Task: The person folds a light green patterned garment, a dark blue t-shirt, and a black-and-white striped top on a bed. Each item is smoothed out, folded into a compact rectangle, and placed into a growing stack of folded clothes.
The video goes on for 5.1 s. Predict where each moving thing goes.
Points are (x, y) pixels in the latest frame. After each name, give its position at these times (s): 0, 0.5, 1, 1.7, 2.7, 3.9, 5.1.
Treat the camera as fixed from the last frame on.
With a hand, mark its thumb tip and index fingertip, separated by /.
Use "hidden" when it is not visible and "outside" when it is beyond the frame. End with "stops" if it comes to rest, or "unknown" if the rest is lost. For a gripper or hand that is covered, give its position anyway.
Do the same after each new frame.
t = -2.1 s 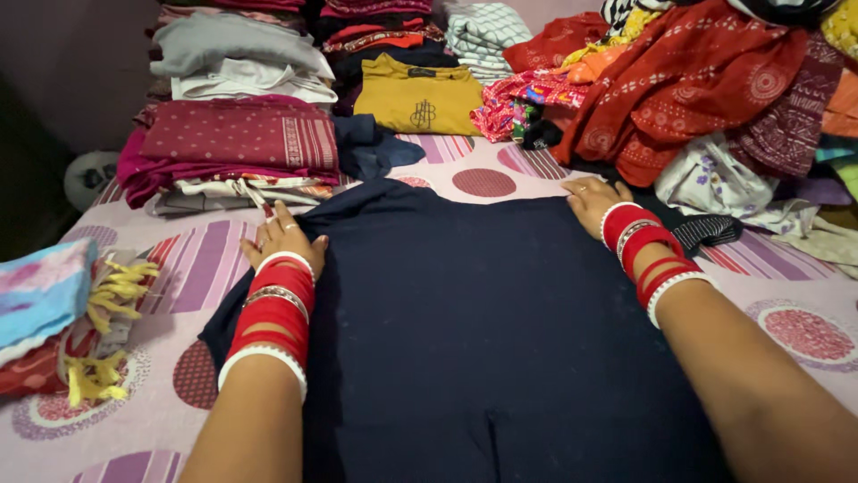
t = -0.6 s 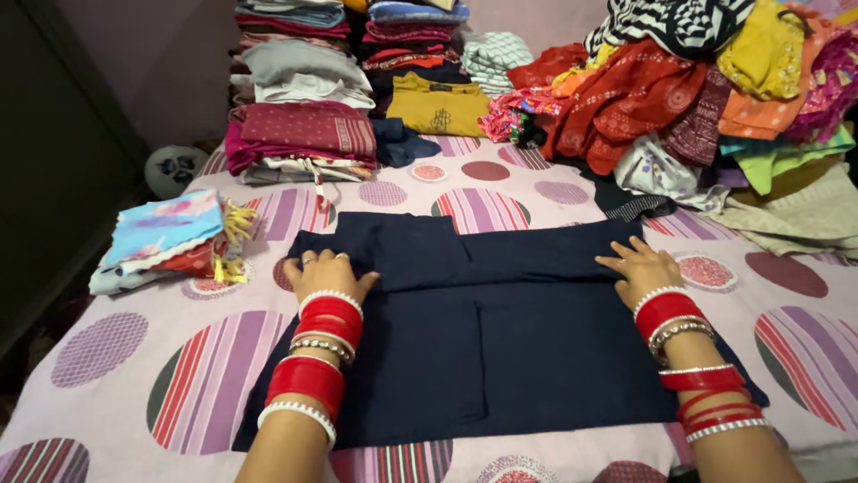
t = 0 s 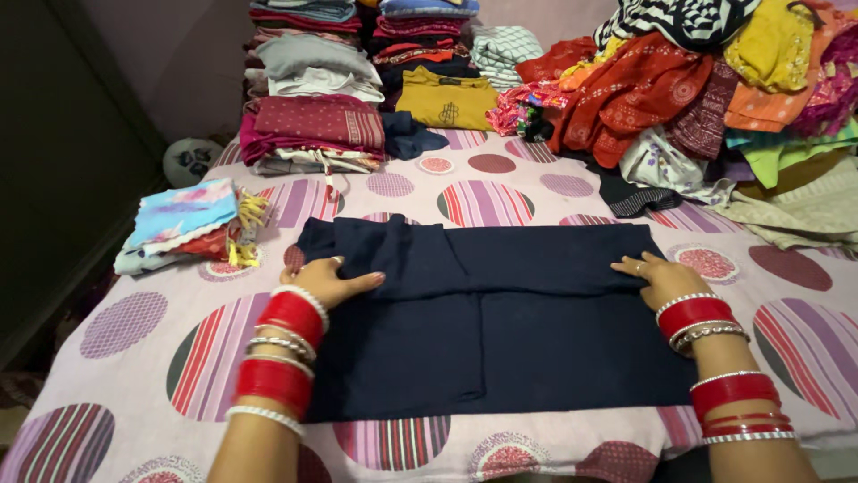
left hand: (368, 282)/(335, 262) (356, 289)/(361, 277) (345, 268)/(328, 280) (399, 318)/(372, 254) (329, 253)/(316, 259) (353, 250)/(338, 231) (386, 240)/(390, 269)
right hand: (649, 288)/(612, 262) (675, 283)/(628, 265) (587, 303)/(576, 251) (617, 242)/(635, 220) (436, 263)/(424, 254) (431, 289)/(422, 250) (449, 276)/(434, 263)

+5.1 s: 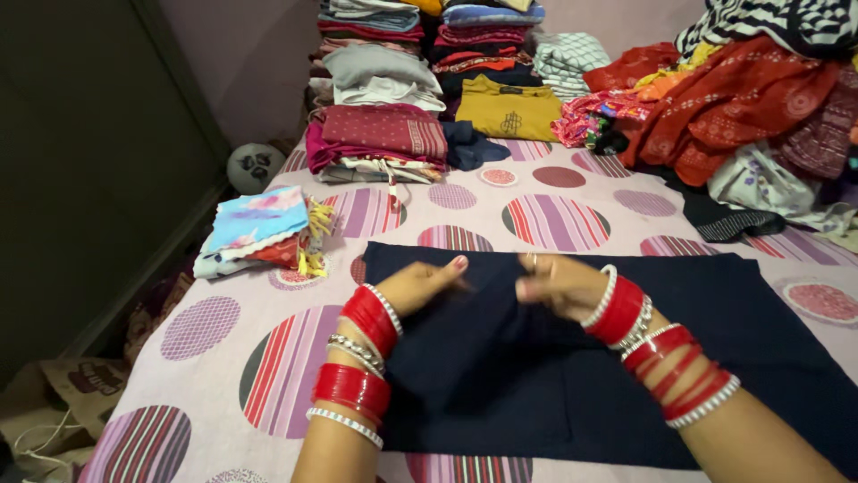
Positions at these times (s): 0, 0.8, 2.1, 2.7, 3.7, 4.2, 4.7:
dark blue t-shirt: (570, 352) (560, 350) (559, 359) (555, 344) (510, 341) (492, 330) (475, 334)
left hand: (452, 258)/(450, 286) (414, 292)/(391, 268) (452, 283)/(420, 253) (512, 297)/(454, 265) (695, 419)/(676, 358) (611, 368)/(582, 360) (590, 289)/(568, 263)
right hand: (519, 300)/(500, 284) (515, 280)/(522, 239) (514, 304)/(518, 267) (737, 307)/(781, 318) (668, 284)/(647, 264) (617, 365)/(596, 306) (621, 345)/(620, 336)

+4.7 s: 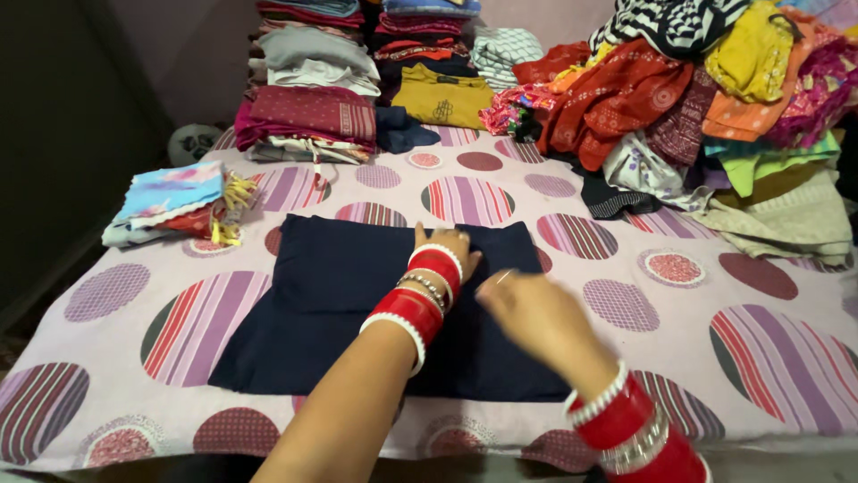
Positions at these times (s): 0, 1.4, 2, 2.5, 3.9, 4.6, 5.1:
dark blue t-shirt: (382, 302) (433, 297) (384, 317) (365, 314) (344, 137) (390, 273) (404, 269)
left hand: (482, 259)/(468, 238) (412, 258)/(402, 225) (376, 290)/(367, 240) (356, 325)/(382, 272) (339, 228)/(330, 224) (362, 256)/(345, 226) (365, 252)/(365, 253)
right hand: (483, 299)/(491, 294) (460, 274)/(460, 241) (395, 324)/(398, 276) (385, 348)/(390, 288) (424, 203)/(392, 167) (452, 274)/(472, 237) (475, 265)/(489, 230)

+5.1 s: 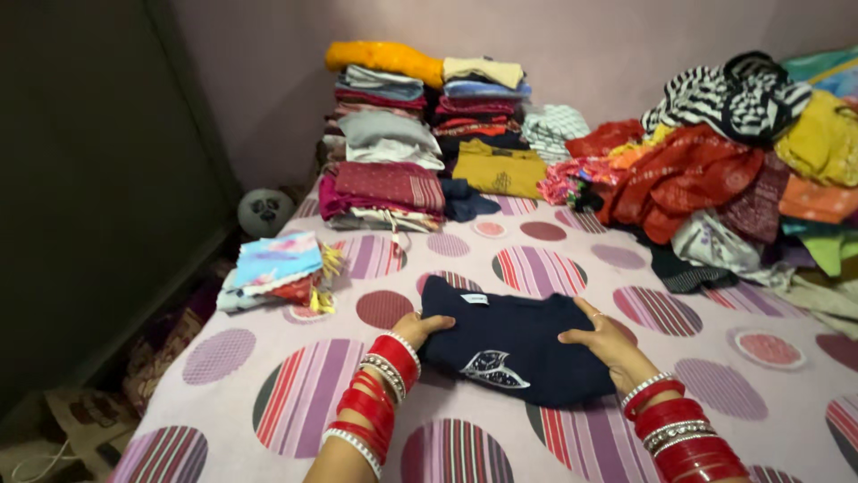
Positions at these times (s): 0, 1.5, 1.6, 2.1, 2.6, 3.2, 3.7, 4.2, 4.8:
dark blue t-shirt: (509, 341) (396, 234) (397, 229) (400, 144) (394, 161) (392, 171) stops
black-and-white striped top: (727, 99) (727, 99) (727, 99) (727, 99) (727, 99) (727, 99) (727, 99) (689, 109) (501, 278)
left hand: (451, 318)/(446, 317) (349, 250)/(325, 251) (352, 240)/(326, 240) (352, 148)/(331, 131) (391, 196)/(358, 181) (501, 278)/(479, 261) (566, 290)/(532, 265) (572, 289)/(538, 264) (520, 314)/(527, 321)
right hand: (560, 335)/(570, 299) (444, 245)/(445, 230) (447, 244)/(447, 224) (448, 155)/(445, 139) (443, 203)/(454, 197) (506, 280)/(506, 263) (718, 147)/(726, 140) (623, 174)/(618, 172) (542, 291)/(520, 269)

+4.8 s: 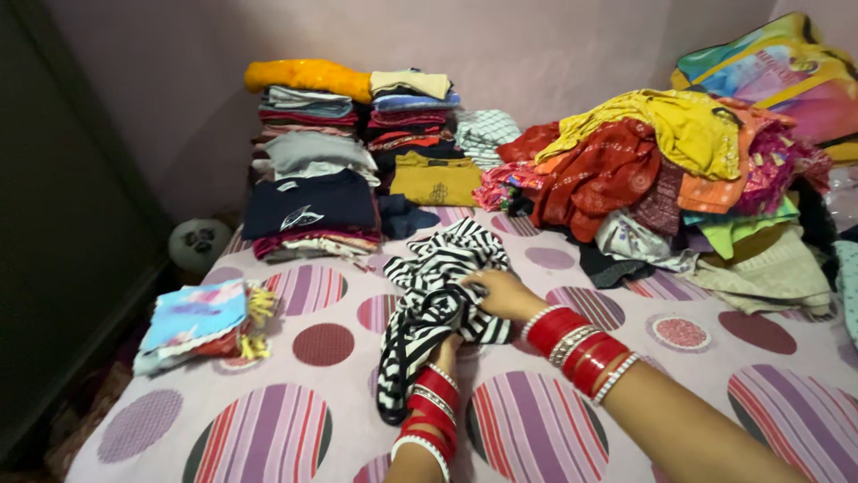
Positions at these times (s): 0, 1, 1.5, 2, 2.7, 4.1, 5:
black-and-white striped top: (440, 295) (491, 184) (474, 198) (444, 302) (441, 238) (469, 311) (459, 228)
left hand: (464, 327)/(473, 332) (433, 281)/(422, 275) (264, 97)/(268, 78) (355, 40)/(349, 62) (250, 96)/(231, 134) (358, 238)/(349, 230) (250, 101)/(236, 80)
right hand: (481, 303)/(458, 283) outside outside (439, 196)/(452, 138) (670, 64)/(657, 67) (587, 222)/(591, 224) (626, 88)/(623, 66)

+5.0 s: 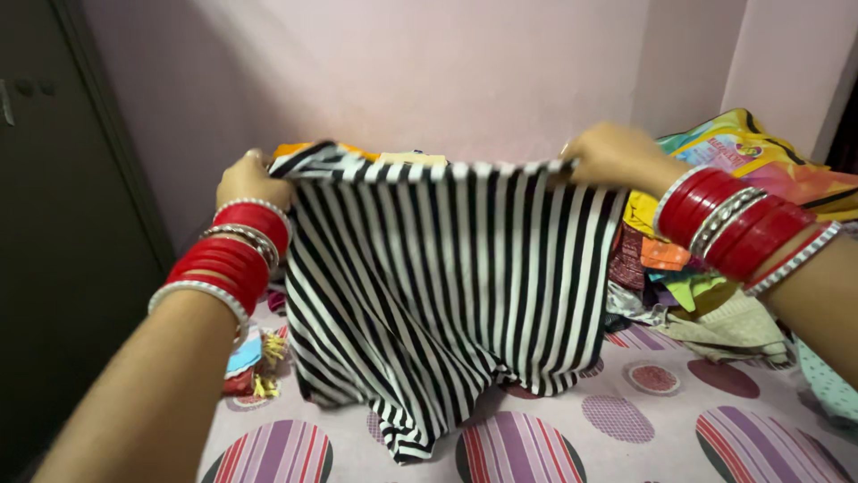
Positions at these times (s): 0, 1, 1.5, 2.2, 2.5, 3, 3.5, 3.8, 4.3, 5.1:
black-and-white striped top: (442, 282) (462, 253) (426, 156) (441, 372) (455, 397) (463, 395) (461, 397) (455, 395) (473, 419) (466, 394)
left hand: (288, 183)/(278, 169) (299, 122)/(316, 127) (326, 175)/(331, 178) (297, 469)/(302, 463) (331, 476)/(329, 455) (373, 391)/(354, 373) (404, 408)/(380, 384) outside/(466, 481) (395, 462)/(406, 447) (310, 387)/(296, 384)
right hand: (561, 178)/(560, 163) (652, 102)/(639, 98) (616, 128)/(600, 89) (661, 437)/(653, 422) (646, 423)/(656, 424) (586, 361)/(593, 361) (625, 397)/(624, 403) (635, 401)/(631, 389) (597, 398)/(598, 385) (428, 388)/(432, 364)

